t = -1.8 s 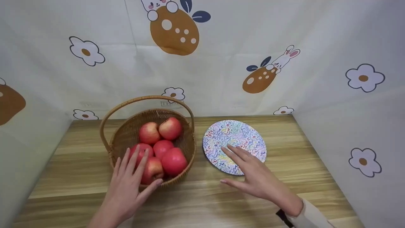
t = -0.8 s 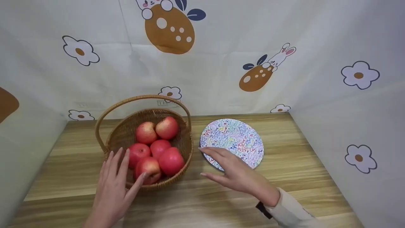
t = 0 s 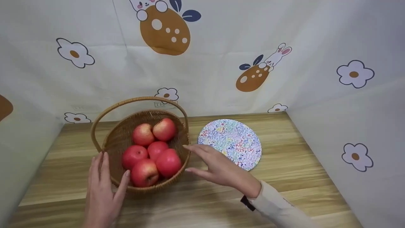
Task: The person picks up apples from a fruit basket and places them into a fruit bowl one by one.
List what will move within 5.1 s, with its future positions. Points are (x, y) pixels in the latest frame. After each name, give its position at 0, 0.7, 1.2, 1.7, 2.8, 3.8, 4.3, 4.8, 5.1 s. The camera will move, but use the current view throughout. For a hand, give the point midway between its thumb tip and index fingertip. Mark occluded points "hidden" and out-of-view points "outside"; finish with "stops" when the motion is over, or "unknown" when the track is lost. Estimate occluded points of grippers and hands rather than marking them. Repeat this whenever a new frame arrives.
left hand: (115, 163) (106, 164) (104, 164) (103, 163) (101, 161) stops
right hand: (183, 160) (172, 159) (167, 158) (163, 160) (159, 166) (160, 168) (159, 167) (159, 163) (160, 161)

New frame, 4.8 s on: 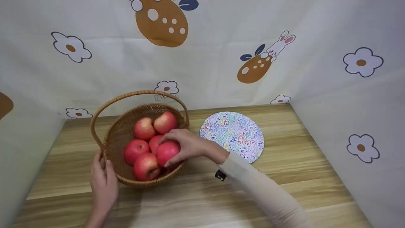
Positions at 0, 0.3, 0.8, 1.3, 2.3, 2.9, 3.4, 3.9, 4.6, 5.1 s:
red apple: (168, 153) (169, 152) (170, 151) (172, 151) (178, 147) (185, 147) (191, 145) (198, 142) (205, 139) (209, 136)
right hand: (160, 157) (161, 155) (161, 154) (163, 153) (170, 150) (176, 148) (184, 146) (191, 144) (199, 139) (203, 135)

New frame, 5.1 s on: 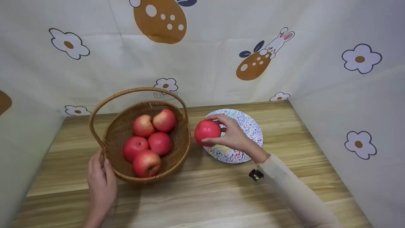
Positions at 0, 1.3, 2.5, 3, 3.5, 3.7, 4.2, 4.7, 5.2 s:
red apple: (208, 133) (214, 130) (218, 135) (219, 135) (219, 136) (220, 138) (224, 142) stops
right hand: (202, 132) (207, 128) (211, 133) (214, 133) (217, 134) (218, 136) (221, 139) (219, 137) (218, 132)

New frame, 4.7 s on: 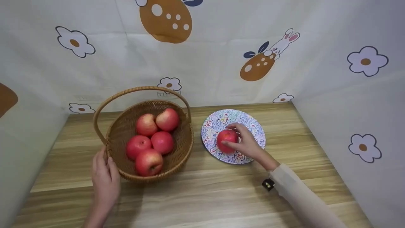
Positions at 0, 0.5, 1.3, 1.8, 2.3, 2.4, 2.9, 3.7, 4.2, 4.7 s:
right hand: (222, 137) (220, 133) (208, 128) (200, 129) (191, 131) (189, 131) (179, 134) (163, 141) (157, 144) (150, 147)

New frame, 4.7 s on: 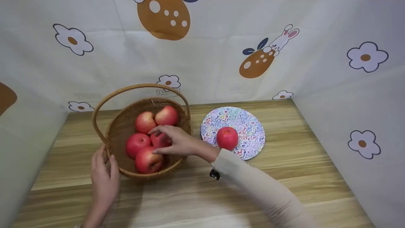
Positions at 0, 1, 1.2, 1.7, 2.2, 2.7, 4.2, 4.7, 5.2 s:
right hand: (149, 144) (144, 153) (144, 154) (143, 156) (142, 161) (142, 161) (141, 157) (141, 155) (143, 151)

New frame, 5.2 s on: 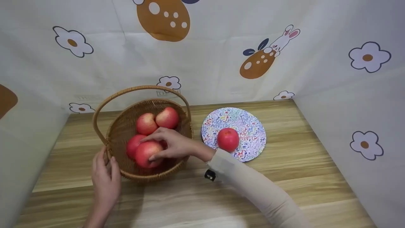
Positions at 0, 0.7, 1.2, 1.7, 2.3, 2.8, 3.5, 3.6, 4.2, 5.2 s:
red apple with yellow patch: (149, 155) (153, 151) (157, 149) (162, 146) (169, 141) (176, 137) (182, 137) (184, 135) (197, 132) (210, 126)
right hand: (144, 152) (148, 148) (153, 146) (159, 143) (166, 137) (172, 133) (180, 133) (182, 132) (195, 129) (209, 123)

